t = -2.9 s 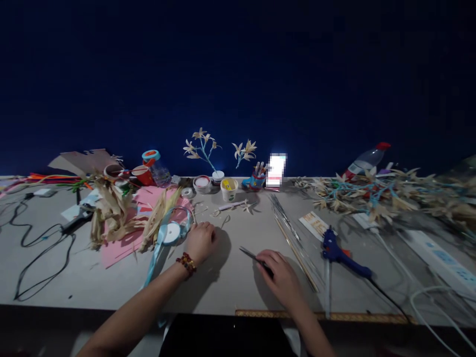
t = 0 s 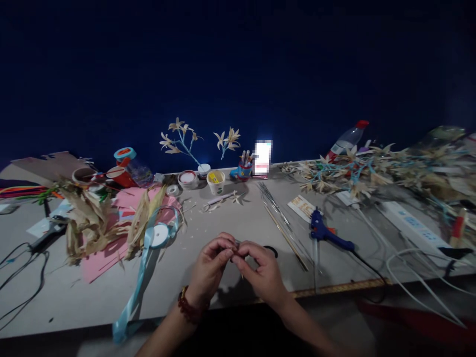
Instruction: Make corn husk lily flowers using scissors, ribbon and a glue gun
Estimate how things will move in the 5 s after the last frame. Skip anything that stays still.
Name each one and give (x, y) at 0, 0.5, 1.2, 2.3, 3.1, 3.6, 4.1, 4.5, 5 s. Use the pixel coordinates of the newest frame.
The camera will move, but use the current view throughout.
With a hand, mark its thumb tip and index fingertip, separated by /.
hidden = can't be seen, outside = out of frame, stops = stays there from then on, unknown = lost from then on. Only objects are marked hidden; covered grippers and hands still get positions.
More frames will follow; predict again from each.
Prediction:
thin bent pale strand: (239, 263) (221, 266) (222, 267) (224, 265) stops
left hand: (233, 250)/(232, 251) (225, 245)/(224, 248) (225, 249)/(223, 248) (226, 248)/(224, 247) stops
right hand: (235, 255)/(236, 260) (276, 221)/(273, 222) (267, 202)/(267, 198) unknown

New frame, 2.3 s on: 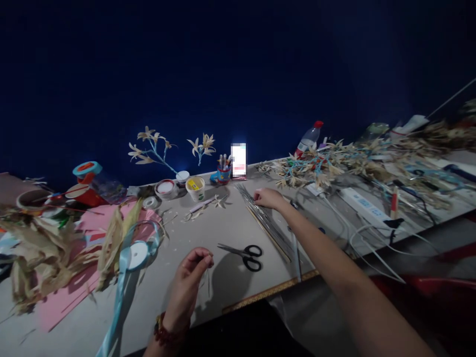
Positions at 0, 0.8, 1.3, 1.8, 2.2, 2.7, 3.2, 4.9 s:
bunch of silver wires: hidden (263, 217) (263, 217) (261, 214) (259, 212) (256, 209) (263, 210) (255, 215)

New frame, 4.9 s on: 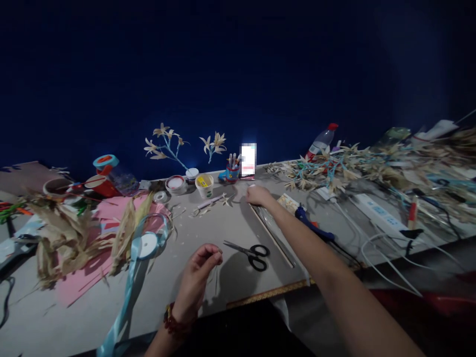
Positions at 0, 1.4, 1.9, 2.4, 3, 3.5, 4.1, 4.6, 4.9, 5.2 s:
black-handled scissors: (250, 254) (250, 254) (250, 254) (250, 254) (250, 254) (246, 254) (247, 253) (250, 256) (237, 270) (233, 268)
thin bent pale strand: (217, 274) hidden (195, 235) stops
short thin wire: hidden hidden hidden hidden (267, 219) (211, 265) (214, 250) stops
left hand: (219, 252)/(217, 252) (197, 235)/(200, 234) (195, 244)/(196, 236) (196, 239)/(198, 234) (217, 241)/(221, 228) (218, 247)/(221, 251) (212, 242)/(215, 247) (214, 240)/(216, 246) (215, 243)/(217, 248) (218, 248)/(219, 254)

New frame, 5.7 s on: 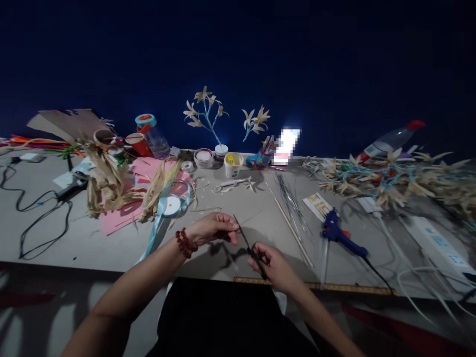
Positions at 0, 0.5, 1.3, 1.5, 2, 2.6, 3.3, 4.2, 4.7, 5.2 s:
black-handled scissors: (251, 249) (251, 249) (250, 248) (249, 251) (250, 259) (251, 256) (249, 253) (252, 228) (264, 228) (270, 232)
short thin wire: (238, 228) (237, 228) (240, 228) (239, 226) (244, 245) (242, 239) (242, 239) (246, 216) (246, 203) hidden
left hand: (242, 227)/(239, 232) (239, 227)/(238, 232) (242, 229)/(240, 231) (239, 228)/(246, 215) (237, 247)/(253, 237) (239, 248)/(256, 233) (240, 245)/(257, 233) (247, 219)/(249, 215) (248, 207)/(248, 209) (251, 210)/(248, 213)
right hand: (243, 259)/(257, 261) (243, 257)/(258, 262) (243, 253)/(255, 260) (241, 256)/(255, 262) (244, 269)/(257, 269) (246, 266)/(259, 268) (243, 260)/(255, 261) (245, 231)/(251, 235) (257, 233)/(270, 241) (270, 237)/(277, 236)

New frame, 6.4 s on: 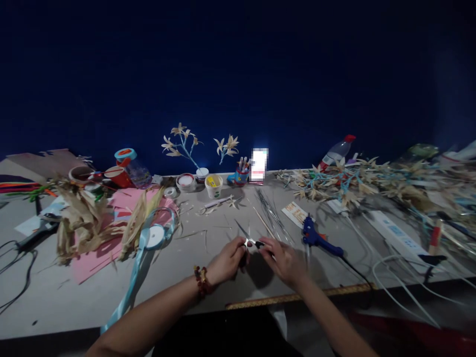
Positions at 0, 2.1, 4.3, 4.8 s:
black-handled scissors: (251, 243) (261, 241) stops
left hand: (247, 243)/(251, 245) (217, 147)/(218, 145) (222, 147)/(224, 145) unknown

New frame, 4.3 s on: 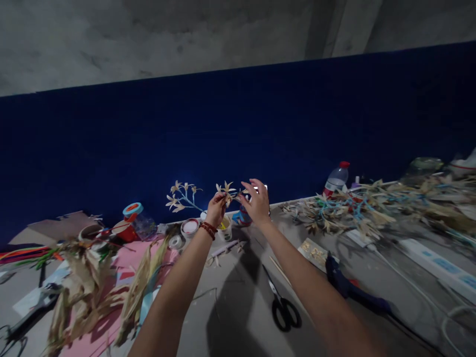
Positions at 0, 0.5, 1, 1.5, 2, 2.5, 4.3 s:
small corn husk lily sprig: (228, 193) (234, 196) (234, 196) (235, 195) stops
right hand: (241, 194)/(242, 185) (240, 195)/(237, 195) (235, 195)/(235, 193) (236, 193)/(235, 193) (238, 192)/(236, 192) (235, 189)/(236, 189) (262, 189)/(256, 189)

